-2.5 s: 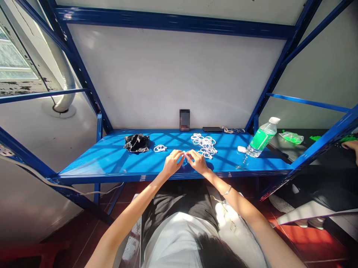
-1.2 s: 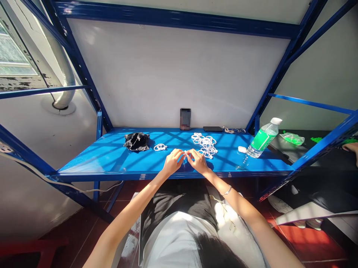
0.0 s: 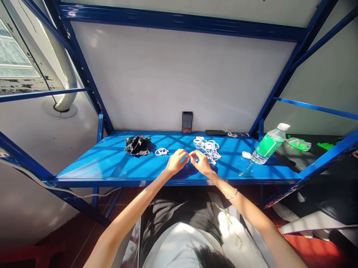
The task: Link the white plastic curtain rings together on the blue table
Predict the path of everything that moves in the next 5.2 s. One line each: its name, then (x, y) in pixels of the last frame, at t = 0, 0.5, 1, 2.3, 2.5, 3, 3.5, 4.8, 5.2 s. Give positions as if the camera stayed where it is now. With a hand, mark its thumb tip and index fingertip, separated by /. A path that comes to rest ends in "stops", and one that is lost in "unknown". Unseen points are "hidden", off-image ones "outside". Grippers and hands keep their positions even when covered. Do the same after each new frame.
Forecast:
white plastic curtain ring: (187, 156) (188, 144) (188, 132) (184, 114) (185, 111) (189, 105) (188, 108) (188, 105) (188, 105)
left hand: (188, 156)/(189, 157) (192, 146)/(192, 143) (190, 130)/(190, 136) (188, 116)/(187, 106) (187, 114)/(188, 104) (191, 107)/(191, 99) (189, 109)/(189, 111) (184, 107)/(186, 107) (185, 107)/(186, 107)
right hand: (191, 156)/(190, 157) (191, 140)/(191, 142) (190, 129)/(191, 135) (190, 113)/(189, 112) (191, 111)/(189, 109) (194, 104)/(193, 105) (192, 106)/(191, 109) (193, 105)/(193, 105) (194, 105)/(193, 106)

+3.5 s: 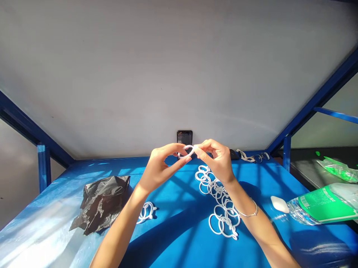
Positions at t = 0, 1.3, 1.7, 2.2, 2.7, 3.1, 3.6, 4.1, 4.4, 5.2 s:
white plastic curtain ring: (187, 151) (186, 146) (187, 148) (188, 147) (187, 147) (186, 146) (186, 146) (185, 153) (186, 180) (186, 248)
left hand: (190, 157)/(188, 155) (179, 154)/(182, 152) (180, 155)/(183, 153) (180, 155)/(183, 153) (180, 153)/(184, 152) (178, 152)/(181, 152) (182, 155)/(182, 152) (189, 163)/(187, 142) (192, 187)/(186, 167) (197, 264)/(187, 236)
right hand: (195, 149)/(194, 151) (198, 146)/(196, 145) (200, 147)/(197, 149) (199, 147)/(197, 149) (199, 146)/(197, 148) (198, 145)/(196, 144) (198, 145)/(196, 147) (198, 154)/(195, 156) (198, 179)/(197, 180) (197, 245)/(198, 246)

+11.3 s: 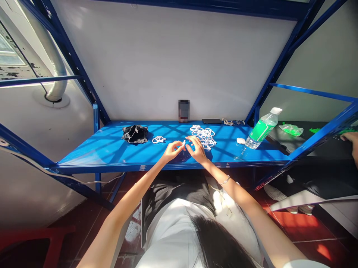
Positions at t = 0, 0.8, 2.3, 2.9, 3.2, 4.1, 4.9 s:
white plastic curtain ring: (184, 144) (185, 149) (184, 152) (184, 152) (185, 152) (184, 144) (184, 149)
left hand: (185, 146)/(184, 148) (184, 146)/(182, 154) (185, 150)/(179, 157) (185, 150)/(179, 156) (185, 150)/(179, 156) (185, 145)/(182, 141) (185, 145)/(186, 146)
right hand: (187, 145)/(185, 140) (186, 145)/(187, 151) (185, 151)/(186, 155) (185, 151)/(187, 156) (185, 150)/(187, 155) (185, 146)/(183, 146) (185, 146)/(186, 146)

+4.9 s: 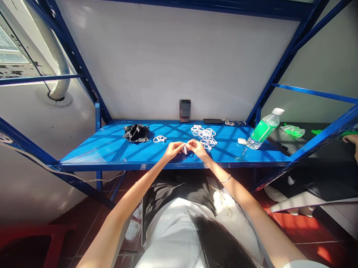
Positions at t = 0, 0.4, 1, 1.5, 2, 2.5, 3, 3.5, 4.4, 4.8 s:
left hand: (186, 144)/(187, 146) (186, 146)/(186, 148) (187, 146)/(187, 149) (187, 146)/(185, 147) (186, 146)/(184, 146) (186, 144)/(185, 146) (187, 145)/(185, 150) (185, 144)/(183, 148) (187, 148)/(183, 153) (187, 148)/(181, 153)

